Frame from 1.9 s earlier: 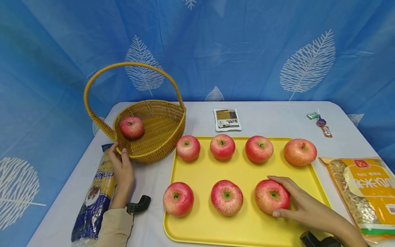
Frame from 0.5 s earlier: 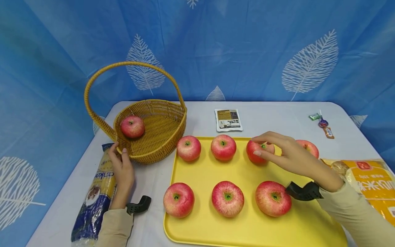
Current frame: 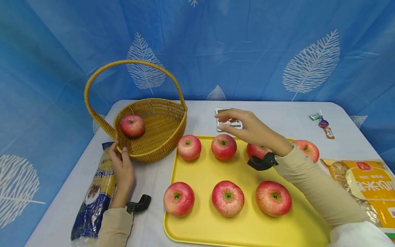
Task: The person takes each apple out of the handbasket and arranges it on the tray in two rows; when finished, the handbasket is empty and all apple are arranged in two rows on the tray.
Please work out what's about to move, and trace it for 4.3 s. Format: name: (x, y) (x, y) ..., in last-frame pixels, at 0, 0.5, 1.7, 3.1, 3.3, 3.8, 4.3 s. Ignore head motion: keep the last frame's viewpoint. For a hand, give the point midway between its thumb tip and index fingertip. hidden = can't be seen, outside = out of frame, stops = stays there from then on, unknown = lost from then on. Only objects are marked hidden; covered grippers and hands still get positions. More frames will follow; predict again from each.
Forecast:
right hand: (219, 124) (175, 116) (138, 107) (137, 119) (136, 121) stops

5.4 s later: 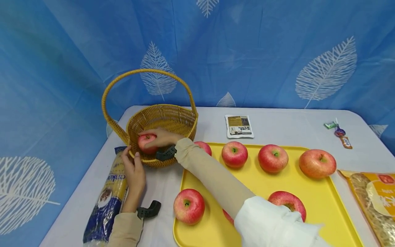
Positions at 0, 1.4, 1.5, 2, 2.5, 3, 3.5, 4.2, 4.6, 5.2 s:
red apple: (148, 143) (152, 142) (155, 140) (168, 139) (202, 142) (253, 147) (315, 182) (342, 217) stops
right hand: (141, 141) (147, 137) (150, 135) (166, 131) (200, 134) (252, 142) (317, 177) (342, 211) (340, 212) (338, 213)

